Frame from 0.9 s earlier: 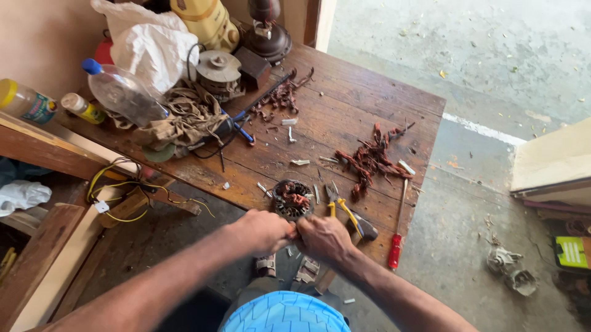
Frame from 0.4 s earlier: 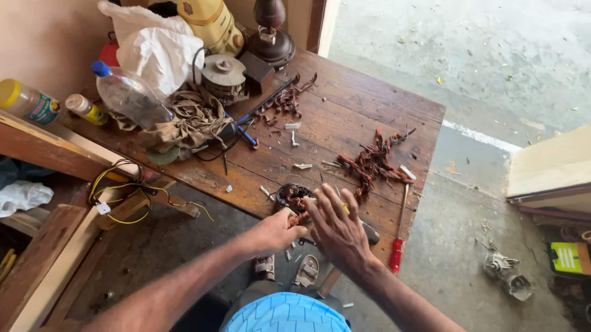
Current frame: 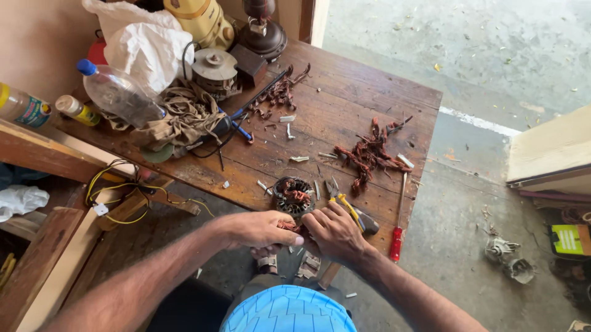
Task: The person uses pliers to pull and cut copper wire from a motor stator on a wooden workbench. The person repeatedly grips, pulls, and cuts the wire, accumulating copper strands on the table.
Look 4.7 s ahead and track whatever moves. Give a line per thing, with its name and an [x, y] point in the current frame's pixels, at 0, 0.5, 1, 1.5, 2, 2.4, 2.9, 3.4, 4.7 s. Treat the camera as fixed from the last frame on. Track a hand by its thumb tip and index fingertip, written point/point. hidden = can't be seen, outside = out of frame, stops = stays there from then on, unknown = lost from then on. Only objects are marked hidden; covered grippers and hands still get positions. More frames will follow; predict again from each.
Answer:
small twisted copper wire bundle: [290, 227] [306, 235] [307, 231] [326, 227] hidden hidden hidden hidden hidden
tangled copper winding clump: [295, 196] [295, 196] [295, 196] [295, 196] [295, 196] [295, 196] [293, 184] [292, 179] [294, 184]
left hand: [300, 242]/[290, 241] [299, 229]/[292, 223] [309, 245]/[297, 250] [303, 212]/[327, 193] [251, 243]/[243, 229] [292, 216]/[290, 188] [298, 191]/[292, 183] [299, 196]/[286, 167] [286, 193]/[283, 187]
right hand: [304, 239]/[311, 226] [310, 255]/[311, 251] [312, 222]/[322, 222] [329, 230]/[335, 233] [356, 227]/[359, 216] [327, 268]/[328, 261] [322, 279]/[327, 274] [300, 271]/[310, 266] [299, 219]/[316, 202]

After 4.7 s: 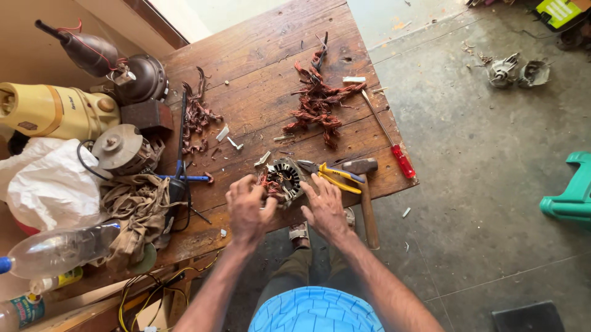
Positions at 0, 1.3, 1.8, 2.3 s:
short dark copper wire strand: hidden [259, 152] [246, 153] [242, 139]
left hand: [271, 199]/[265, 196] [253, 134]/[260, 140] [239, 152]/[241, 147] [233, 141]/[237, 133]
right hand: [302, 207]/[304, 182] [327, 239]/[341, 221] [273, 217]/[294, 179] [270, 195]/[279, 172]

